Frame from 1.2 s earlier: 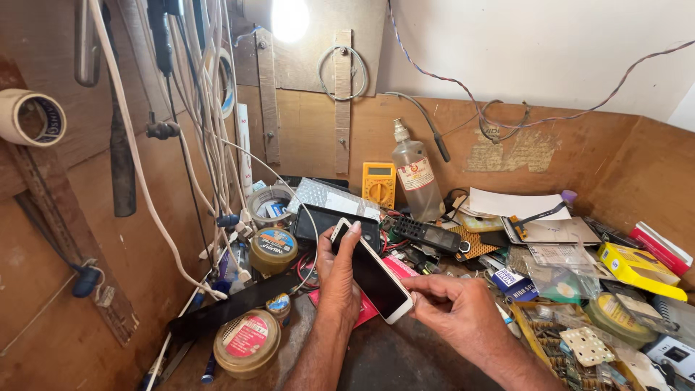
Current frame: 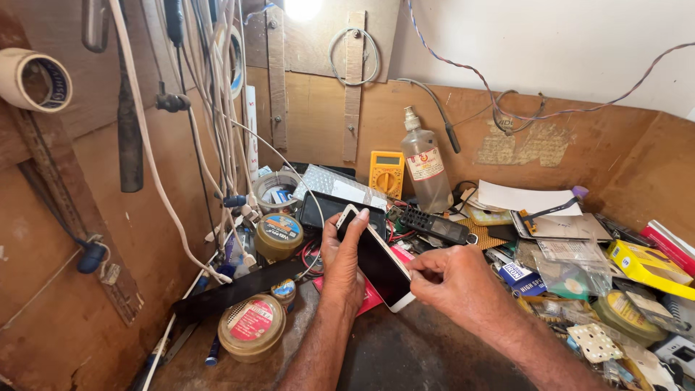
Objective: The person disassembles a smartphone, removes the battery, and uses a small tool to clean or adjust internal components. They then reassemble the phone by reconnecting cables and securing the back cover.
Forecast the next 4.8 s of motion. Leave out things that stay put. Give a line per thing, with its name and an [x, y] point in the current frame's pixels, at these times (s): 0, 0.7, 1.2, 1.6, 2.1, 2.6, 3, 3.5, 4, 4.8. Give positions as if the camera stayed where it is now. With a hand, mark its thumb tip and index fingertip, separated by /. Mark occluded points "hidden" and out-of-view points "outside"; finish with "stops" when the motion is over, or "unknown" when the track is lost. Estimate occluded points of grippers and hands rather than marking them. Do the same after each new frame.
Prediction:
white smartphone: [376, 260] [378, 252] [382, 242] [395, 246] [393, 247] [398, 241] [397, 241] [394, 241] stops
left hand: [362, 215]/[351, 213] [360, 215]/[357, 213] [360, 223]/[375, 224] [390, 235]/[376, 221] [389, 235]/[373, 223] [401, 244]/[376, 225] [402, 246]/[373, 227] [398, 245]/[382, 220] [372, 229]/[388, 236] [378, 231]/[395, 234]
right hand: [416, 280]/[410, 269] [423, 255]/[405, 264] [413, 267]/[405, 264] [414, 261]/[404, 254] [418, 275]/[415, 257] [417, 275]/[426, 205] [420, 276]/[434, 214] [420, 275]/[436, 216] [422, 280]/[426, 234] [423, 278]/[423, 249]

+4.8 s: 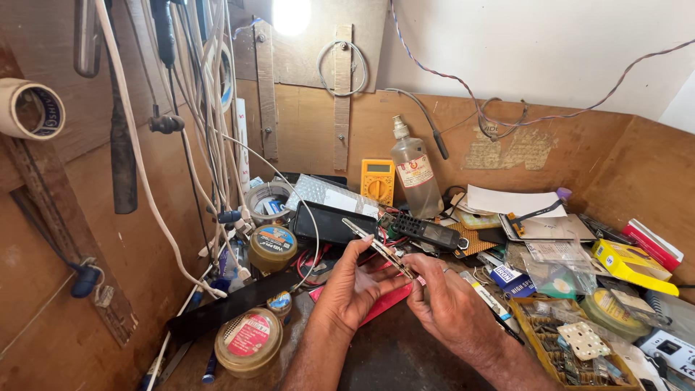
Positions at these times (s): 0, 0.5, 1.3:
white smartphone: [381, 250] [381, 247] [395, 249]
left hand: [369, 239]/[385, 242] [370, 239]/[385, 242] [394, 258]/[382, 220]
right hand: [414, 284]/[413, 256] [415, 284]/[421, 257] [403, 259]/[405, 259]

